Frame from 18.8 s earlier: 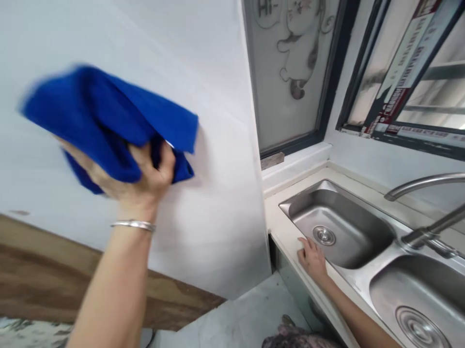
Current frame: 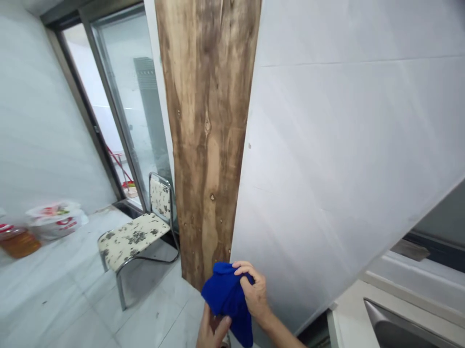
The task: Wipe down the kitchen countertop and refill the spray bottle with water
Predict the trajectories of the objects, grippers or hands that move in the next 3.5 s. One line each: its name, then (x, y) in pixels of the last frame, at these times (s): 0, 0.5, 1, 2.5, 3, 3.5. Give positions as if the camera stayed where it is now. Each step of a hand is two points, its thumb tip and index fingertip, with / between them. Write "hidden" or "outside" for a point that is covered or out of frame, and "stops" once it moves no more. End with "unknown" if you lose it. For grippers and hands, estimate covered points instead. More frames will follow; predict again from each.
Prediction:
blue cleaning cloth: (227, 293) (206, 326) (167, 328) (202, 340) outside (209, 336)
left hand: (227, 318)/(218, 290) (192, 312)/(191, 306) (133, 308)/(135, 304) (179, 335)/(188, 328) (177, 336)/(177, 344) (186, 336)/(177, 311)
right hand: (243, 278)/(237, 277) (220, 320)/(217, 302) (213, 333)/(209, 311) (224, 292)/(236, 308) (232, 303)/(230, 312) (238, 303)/(234, 293)

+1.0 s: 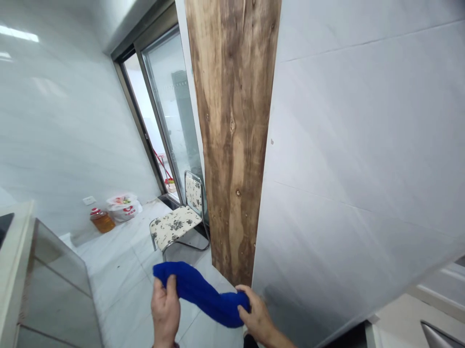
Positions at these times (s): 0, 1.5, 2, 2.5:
blue cleaning cloth: (201, 293) (229, 310) (231, 320) (235, 309)
left hand: (177, 270)/(178, 268) (210, 301)/(217, 298) (209, 301)/(209, 309) (216, 304)/(209, 284)
right hand: (238, 308)/(235, 289) (247, 274)/(259, 290) (255, 286)/(253, 293) (261, 288)/(257, 279)

